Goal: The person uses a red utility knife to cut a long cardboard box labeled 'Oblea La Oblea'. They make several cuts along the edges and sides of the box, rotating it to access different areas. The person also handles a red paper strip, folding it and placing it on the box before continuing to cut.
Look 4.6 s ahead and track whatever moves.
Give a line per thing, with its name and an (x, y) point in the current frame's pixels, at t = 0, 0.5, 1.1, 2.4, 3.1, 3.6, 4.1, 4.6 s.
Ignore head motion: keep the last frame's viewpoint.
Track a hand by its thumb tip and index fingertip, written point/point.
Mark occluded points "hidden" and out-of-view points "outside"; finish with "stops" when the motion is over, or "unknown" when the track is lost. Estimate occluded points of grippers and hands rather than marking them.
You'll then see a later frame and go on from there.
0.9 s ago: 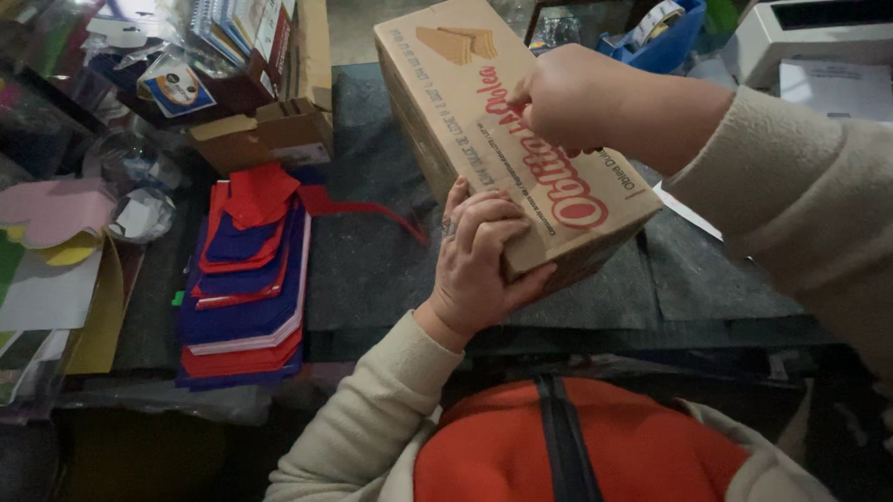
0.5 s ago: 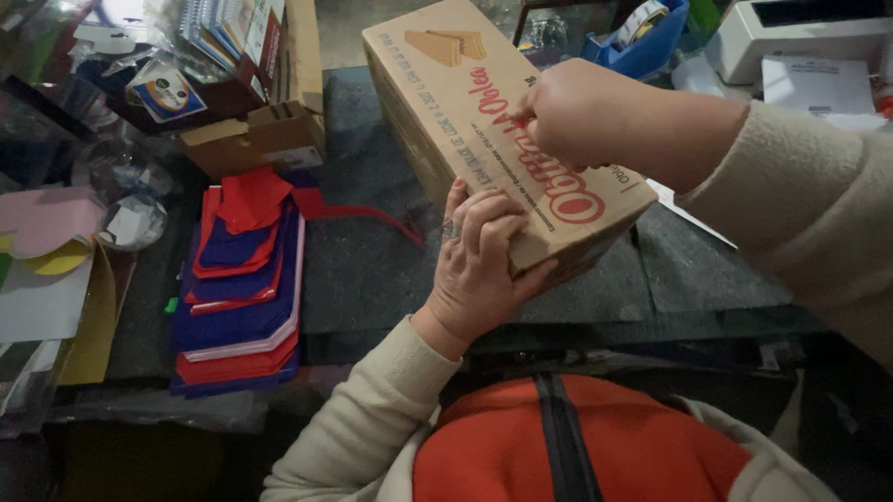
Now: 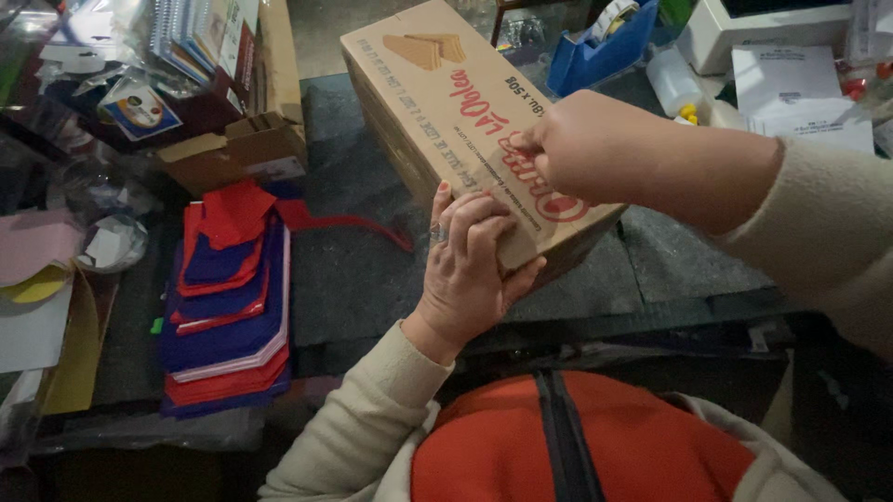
long Oblita cardboard box: (474, 139) (471, 135) (481, 138) (448, 129) (452, 136) (490, 186) (487, 183) (481, 164)
red utility knife: hidden hidden hidden (593, 203) (558, 261) (654, 180) (645, 82) (694, 149)
left hand: (544, 261)/(509, 222) (545, 258)/(510, 220) (547, 257)/(510, 224) (420, 259)/(393, 173) (317, 232)/(352, 174) (294, 270)/(282, 228) (387, 333)/(317, 263) (300, 296)/(261, 199)
right hand: (546, 155)/(523, 145) (563, 189)/(544, 169) (620, 251)/(588, 228) (588, 177)/(565, 188) (560, 256)/(542, 261) (652, 188)/(627, 167) (646, 89)/(630, 97) (710, 138)/(681, 138)

